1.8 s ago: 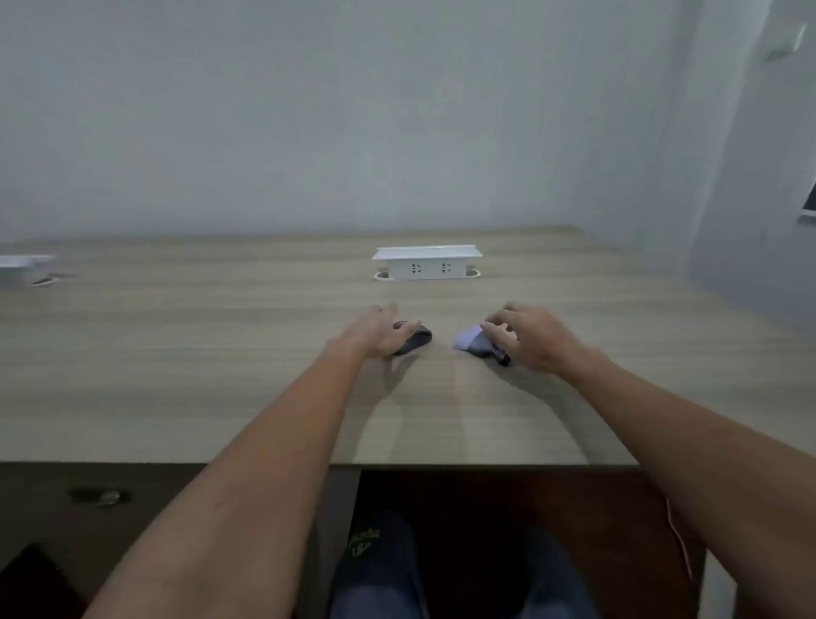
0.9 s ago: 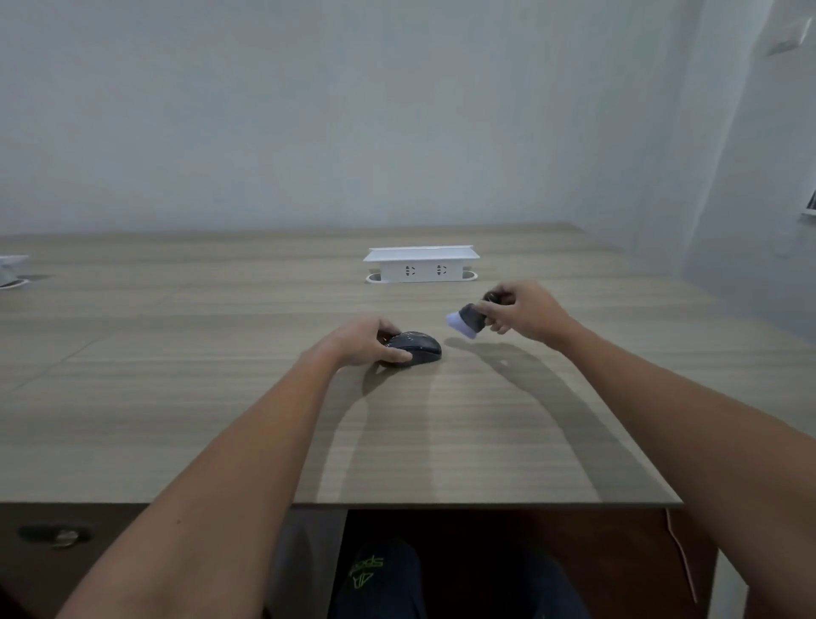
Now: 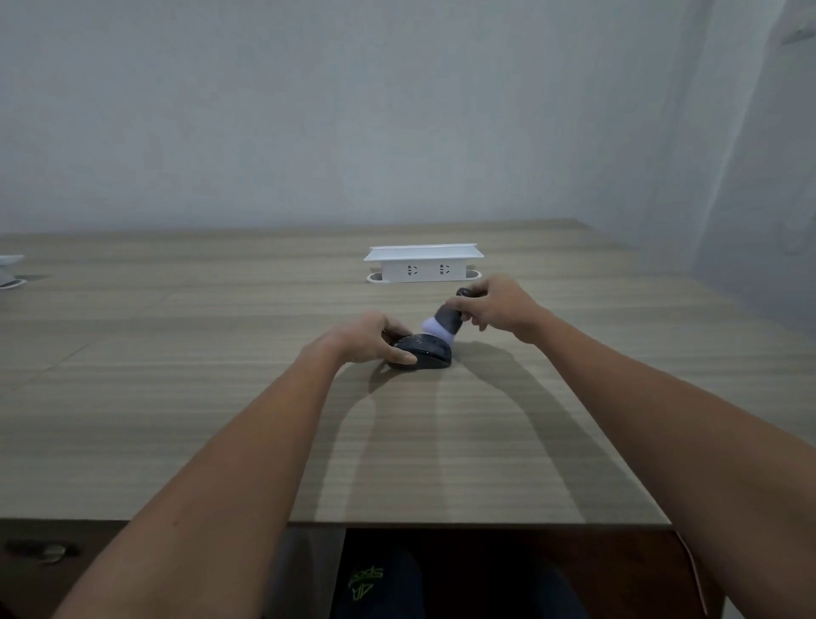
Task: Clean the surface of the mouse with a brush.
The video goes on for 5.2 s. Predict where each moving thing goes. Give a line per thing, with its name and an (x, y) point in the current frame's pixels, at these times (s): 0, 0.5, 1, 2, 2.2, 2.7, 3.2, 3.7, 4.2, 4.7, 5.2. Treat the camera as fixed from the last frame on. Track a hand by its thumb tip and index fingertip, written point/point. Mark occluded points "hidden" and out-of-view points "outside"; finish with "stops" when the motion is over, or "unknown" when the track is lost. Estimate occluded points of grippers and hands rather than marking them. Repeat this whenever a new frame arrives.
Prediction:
dark-handled brush with pale bristles: (449, 318) (468, 324) (450, 328) (472, 326) (446, 325) (458, 320) (458, 320) (442, 316) (439, 307) (442, 309) (428, 313)
right hand: (452, 304)/(461, 314) (464, 313)/(474, 321) (453, 313)/(465, 324) (463, 313)/(477, 323) (450, 310)/(460, 321) (463, 306)/(470, 319) (456, 309)/(461, 320) (449, 302)/(455, 314) (435, 300)/(448, 308) (435, 299)/(446, 305) (427, 302)/(434, 309)

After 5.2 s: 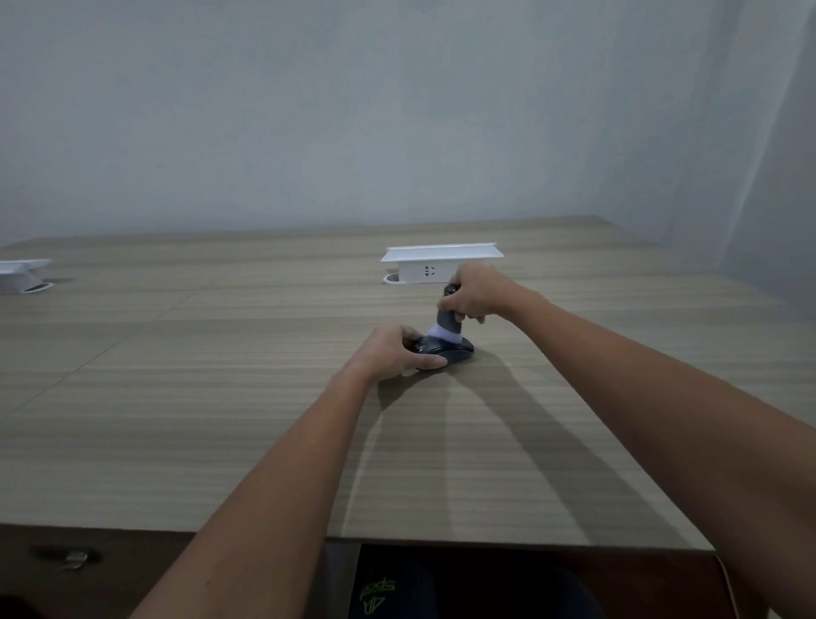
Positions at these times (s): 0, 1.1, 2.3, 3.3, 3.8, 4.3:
dark-handled brush with pale bristles: (449, 316) (468, 326) (472, 339) (468, 344) (473, 340) (471, 346)
left hand: (445, 360)/(435, 352) (444, 359)/(433, 356) (437, 339)/(436, 344) stops
right hand: (448, 305)/(455, 312) (473, 314)/(477, 325) (475, 329)/(474, 336) (470, 331)/(472, 341) (480, 327)/(478, 339) (481, 336)/(478, 350)

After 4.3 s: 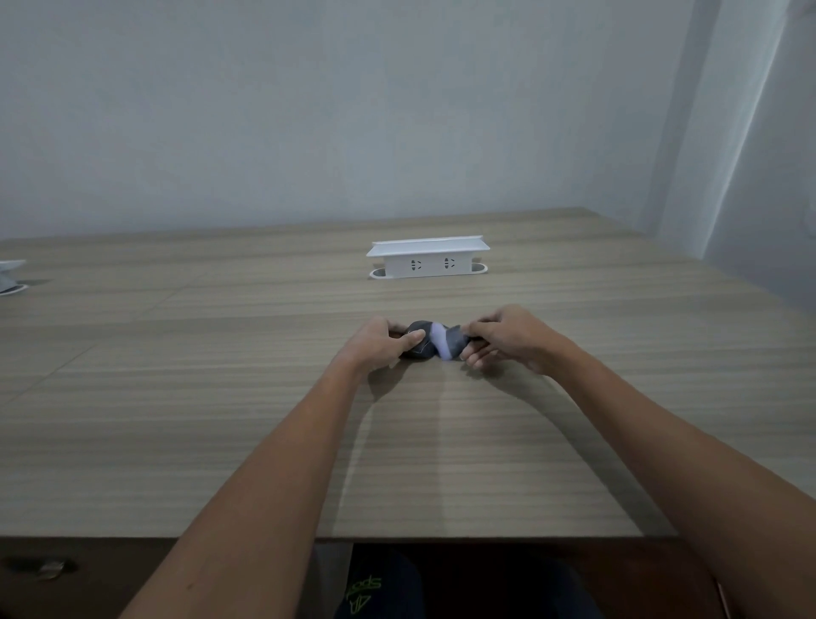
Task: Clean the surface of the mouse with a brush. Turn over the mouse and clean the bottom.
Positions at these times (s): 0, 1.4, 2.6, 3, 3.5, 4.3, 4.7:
black computer mouse: (420, 341) (427, 343) (432, 350) stops
dark-handled brush with pale bristles: (456, 340) (461, 322) (467, 314) (450, 312) (481, 317) (462, 327) (485, 323)
left hand: (422, 332)/(420, 339) (420, 314)/(407, 348) (418, 360)/(427, 329) (421, 363)/(428, 335) (423, 362)/(425, 335) (428, 361)/(423, 338) (434, 364)/(420, 341)
right hand: (466, 329)/(463, 343) (468, 314)/(471, 330) (469, 309)/(477, 320) (455, 302)/(461, 314) (475, 306)/(481, 319) (472, 316)/(474, 329) (487, 313)/(485, 328)

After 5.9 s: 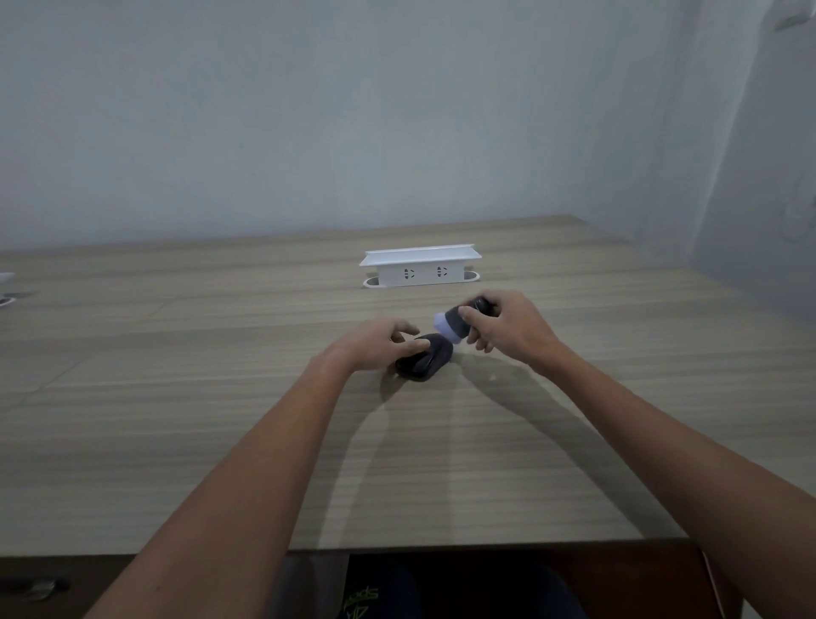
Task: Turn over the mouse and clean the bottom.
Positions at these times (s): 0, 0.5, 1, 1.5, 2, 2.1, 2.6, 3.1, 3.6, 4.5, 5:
dark-handled brush with pale bristles: (460, 320) (470, 338) (452, 347) (473, 335) (447, 350) (466, 332) (462, 329) (453, 346) (465, 329) (470, 332) (453, 327)
left hand: (426, 343)/(418, 333) (424, 348)/(426, 336) (421, 346)/(426, 335) (417, 344)/(423, 334) (418, 344)/(426, 335) (416, 342)/(425, 333) (415, 340)/(424, 332) (415, 342)/(423, 332) (415, 341)/(425, 333) (416, 337)/(423, 331) (407, 341)/(414, 340)
right hand: (467, 311)/(462, 315) (476, 329)/(472, 332) (461, 341)/(457, 343) (470, 330)/(463, 327) (449, 346)/(442, 346) (463, 327)/(456, 325) (458, 326)/(455, 325) (456, 343)/(450, 344) (461, 325)/(458, 326) (476, 324)/(469, 332) (456, 322)/(449, 329)

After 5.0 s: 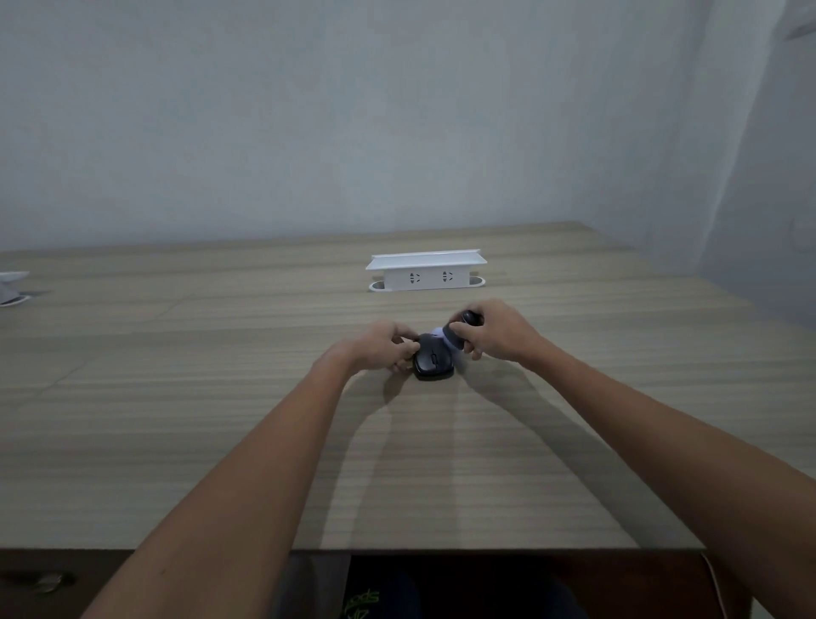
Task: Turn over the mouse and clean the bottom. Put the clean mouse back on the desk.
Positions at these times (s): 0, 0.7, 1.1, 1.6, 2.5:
dark-handled brush with pale bristles: (458, 332) (468, 354) (479, 346) (457, 355) (483, 337)
left hand: (412, 345)/(418, 344) (418, 348)/(432, 335) (420, 351)/(431, 338) (419, 352)/(430, 340) (413, 372)/(414, 343)
right hand: (461, 327)/(454, 334) (468, 349)/(467, 350) (473, 344)/(469, 342) (456, 349)/(454, 350) (486, 337)/(478, 333)

